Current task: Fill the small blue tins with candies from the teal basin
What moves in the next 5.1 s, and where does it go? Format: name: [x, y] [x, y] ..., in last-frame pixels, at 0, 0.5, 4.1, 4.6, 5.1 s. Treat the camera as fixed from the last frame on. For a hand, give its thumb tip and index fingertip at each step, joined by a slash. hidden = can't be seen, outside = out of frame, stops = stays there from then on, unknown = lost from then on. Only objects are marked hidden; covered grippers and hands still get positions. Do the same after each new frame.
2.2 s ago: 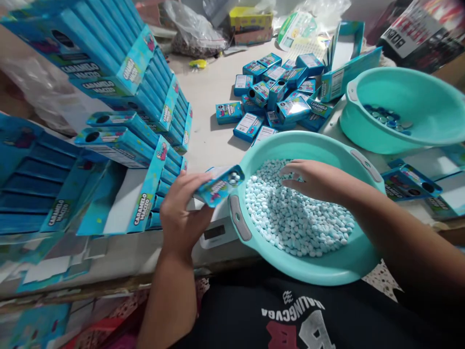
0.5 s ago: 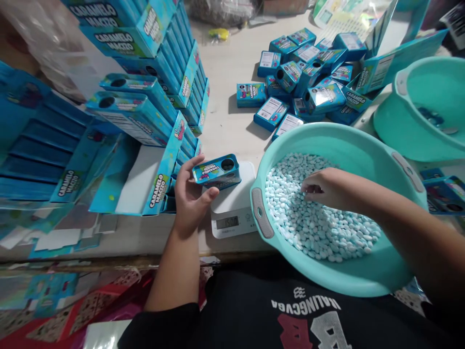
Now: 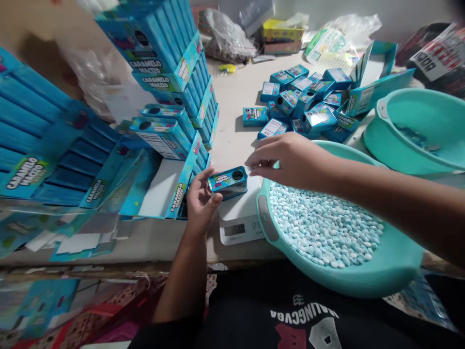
left hand: [218, 195]/[211, 169] [209, 193]/[210, 168] [331, 256]/[334, 239] [339, 273]/[317, 256] [267, 188]/[259, 174]
right hand: [251, 170]/[248, 173] [284, 204]/[279, 199] [296, 197]/[295, 195] stops

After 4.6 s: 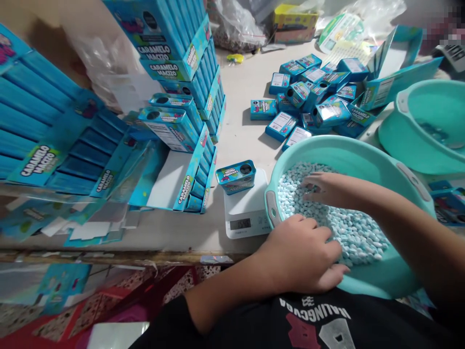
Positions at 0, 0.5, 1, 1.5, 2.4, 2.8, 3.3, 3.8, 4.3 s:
small blue candy tin: [236, 177] [236, 177] [192, 175] [225, 192] [224, 201] [172, 173] [160, 136] [162, 133] [164, 131]
left hand: [349, 272]/[326, 254] [276, 183]/[268, 168] [224, 169]/[215, 159] [256, 187]/[260, 192] [230, 206]/[202, 168] [171, 188]/[186, 151] [154, 135]/[174, 119] unknown
right hand: [302, 194]/[300, 189] [302, 196]/[300, 191] [306, 198]/[298, 190] [313, 199]/[304, 189] unknown

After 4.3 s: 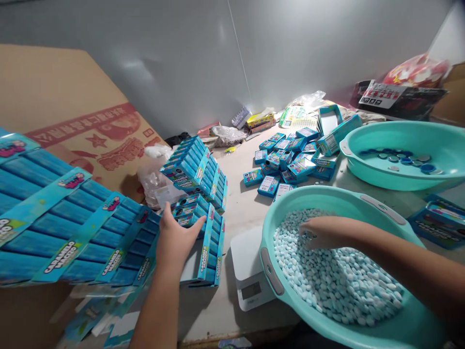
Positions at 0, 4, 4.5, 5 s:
small blue candy tin: [269, 185] [290, 205] [281, 201] [288, 209]
handful of pale blue candies: hidden hidden [308, 220] [316, 213]
left hand: [202, 216]/[167, 203] [292, 216]/[291, 204] [288, 209]/[274, 193] [290, 216]/[281, 203]
right hand: [310, 247]/[302, 239] [288, 226]/[277, 244] [302, 204]/[297, 208] [308, 195]/[304, 199]

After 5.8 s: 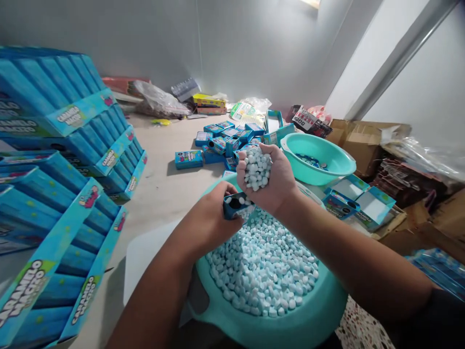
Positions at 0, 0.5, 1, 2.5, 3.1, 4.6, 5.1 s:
left hand: [239, 216]/[237, 199] [240, 220]/[239, 203] [244, 219]/[248, 201] [239, 210]/[241, 195] [236, 211]/[242, 203] [238, 212]/[239, 191] [235, 212]/[239, 191]
right hand: [257, 144]/[251, 148] [254, 144]/[242, 154] [261, 140]/[249, 158] [236, 190]/[240, 197] [230, 199]/[228, 200] [249, 189]/[247, 198] [246, 192]/[249, 202]

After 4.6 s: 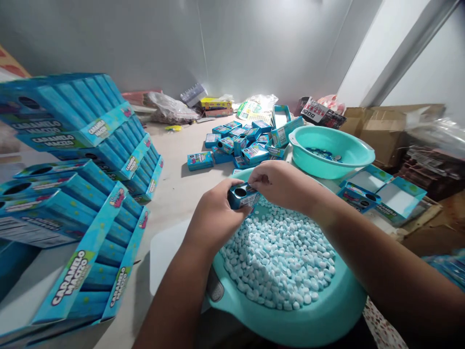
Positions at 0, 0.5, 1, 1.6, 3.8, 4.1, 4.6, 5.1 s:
small blue candy tin: [242, 196] [243, 197] [237, 195] [230, 194] [236, 189] [235, 187] [237, 189] [237, 191]
left hand: [248, 207]/[248, 187] [245, 208]/[248, 187] [249, 205]/[247, 189] [248, 199]/[230, 169] [240, 199]/[218, 165] [240, 197]/[217, 164] [238, 199]/[220, 165] [240, 200]/[221, 164]
right hand: [258, 185]/[256, 193] [255, 188]/[258, 197] [238, 188]/[235, 187] [227, 179]/[217, 173] [256, 225]/[260, 241] [271, 197]/[269, 209] [237, 236]/[238, 230] [237, 221]/[231, 238]

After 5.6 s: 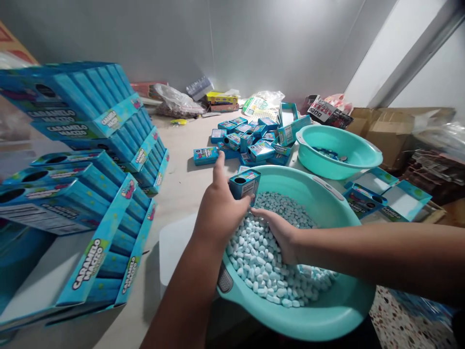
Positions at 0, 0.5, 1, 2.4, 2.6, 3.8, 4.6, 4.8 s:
small blue candy tin: [245, 186] [242, 182] [259, 196] [261, 202] [262, 200] [261, 199] [251, 190] [249, 192]
handful of pale blue candies: hidden [266, 211] [284, 154] [276, 166] [276, 167] [266, 171] hidden hidden
left hand: [249, 196]/[223, 153] [250, 189]/[224, 154] [260, 205]/[250, 160] [266, 213]/[265, 182] [266, 213]/[265, 185] [268, 211]/[263, 181] [262, 199]/[249, 178] [260, 200]/[250, 179]
right hand: [250, 209]/[237, 231] [263, 188]/[251, 194] [289, 133]/[276, 134] [247, 153]/[241, 153] [272, 134]/[255, 153] [271, 132]/[250, 149] [266, 177]/[272, 190] [261, 180]/[267, 195]

